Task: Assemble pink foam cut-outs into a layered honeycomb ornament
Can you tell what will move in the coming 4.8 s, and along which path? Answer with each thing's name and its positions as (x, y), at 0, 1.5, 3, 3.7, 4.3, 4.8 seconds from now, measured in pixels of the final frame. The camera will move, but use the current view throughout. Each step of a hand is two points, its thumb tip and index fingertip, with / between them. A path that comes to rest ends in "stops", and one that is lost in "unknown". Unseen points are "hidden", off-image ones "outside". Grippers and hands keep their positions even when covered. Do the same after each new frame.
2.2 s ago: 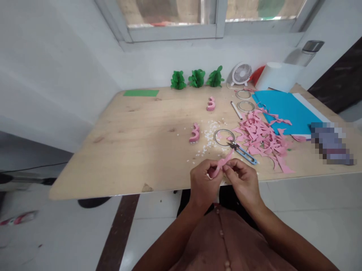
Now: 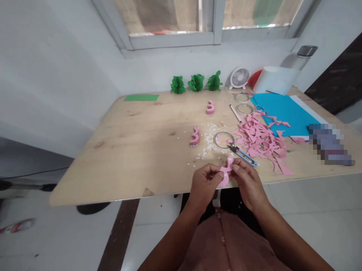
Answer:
single wavy pink foam cut-out: (226, 172) (224, 177) (225, 187) (227, 182) (228, 181) (228, 175)
right hand: (232, 165)/(228, 165) (228, 171)/(226, 172) (230, 172)/(228, 177) (263, 159)/(260, 158) (227, 174)/(229, 182) (228, 168)/(229, 176)

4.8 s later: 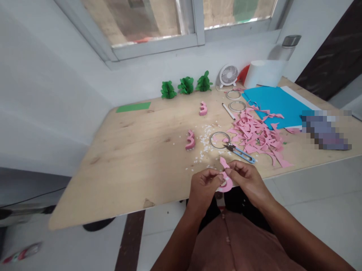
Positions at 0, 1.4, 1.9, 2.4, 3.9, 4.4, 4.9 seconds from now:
single wavy pink foam cut-out: (226, 176) (224, 169) (225, 170) stops
right hand: (225, 169)/(227, 176) (226, 177)/(225, 182) (226, 177)/(229, 186) stops

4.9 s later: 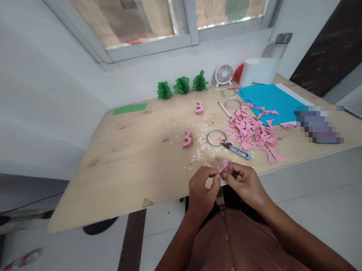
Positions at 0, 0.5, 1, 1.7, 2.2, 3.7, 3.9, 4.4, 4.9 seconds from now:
left hand: (218, 175)/(221, 178) (218, 174)/(221, 177) (220, 175)/(222, 180) (219, 175)/(222, 178) (218, 176)/(222, 180) (223, 175)/(220, 180) (221, 175)/(220, 179) (214, 174)/(214, 168) (219, 176)/(224, 172)

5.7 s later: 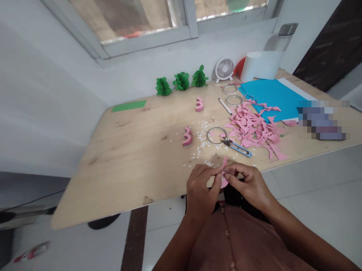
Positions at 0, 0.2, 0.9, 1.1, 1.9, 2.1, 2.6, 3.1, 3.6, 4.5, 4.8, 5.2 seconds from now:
single wavy pink foam cut-out: (224, 173) (224, 174) (225, 175) (223, 170) (227, 161) (226, 160) (224, 159) (225, 157) (223, 157) (223, 161) stops
left hand: (218, 174)/(223, 175) (217, 175)/(223, 176) (217, 174)/(222, 173) (216, 170)/(219, 171) (212, 165)/(215, 166) (210, 163)/(212, 160) (220, 170)/(221, 177) (215, 172)/(219, 169) (218, 173)/(223, 170) (216, 174)/(223, 176) (217, 173)/(221, 170) (222, 177)/(223, 183)
right hand: (224, 174)/(224, 180) (224, 175)/(224, 181) (224, 175)/(224, 179) (225, 174)/(224, 177) (231, 165)/(229, 166) (230, 165)/(228, 165) (226, 162)/(225, 165) (224, 167)/(226, 175) (222, 168)/(223, 175) (223, 172)/(224, 179) stops

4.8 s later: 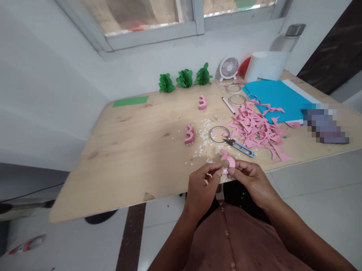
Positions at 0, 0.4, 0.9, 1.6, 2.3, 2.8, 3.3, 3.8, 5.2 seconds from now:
single wavy pink foam cut-out: (228, 160) (226, 160) (225, 160) (216, 155) (229, 163) (229, 161) (226, 161) (230, 161) (217, 163)
left hand: (220, 172)/(224, 169) (225, 175)/(226, 182) (226, 177)/(227, 183) (217, 172)/(222, 172) (220, 174)/(225, 177) (219, 174)/(223, 178) (220, 176)/(224, 178) (219, 176)/(224, 179) (215, 175)/(219, 180)
right hand: (227, 169)/(230, 178) (227, 171)/(228, 177) (227, 172)/(227, 179) (228, 172)/(226, 178) (228, 172)/(231, 180) (228, 174)/(228, 181) (228, 174)/(226, 180) (228, 174)/(228, 181) (226, 159)/(224, 168)

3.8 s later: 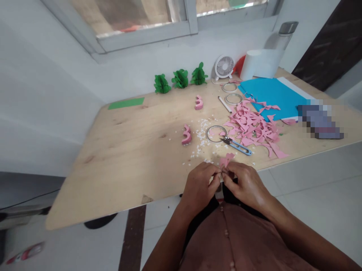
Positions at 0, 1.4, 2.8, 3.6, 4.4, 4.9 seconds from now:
single wavy pink foam cut-out: (227, 160) (215, 162) (213, 168) (218, 165) (217, 161) (221, 157)
left hand: (217, 176)/(221, 178) (213, 174)/(217, 180) (210, 182)/(213, 187) (210, 183)/(216, 186) (208, 176)/(214, 180) (183, 146)/(186, 138)
right hand: (226, 173)/(226, 180) (223, 159)/(221, 167) (228, 161)/(222, 159) (219, 160)/(219, 168) (217, 153)/(217, 157) (223, 148)/(222, 154)

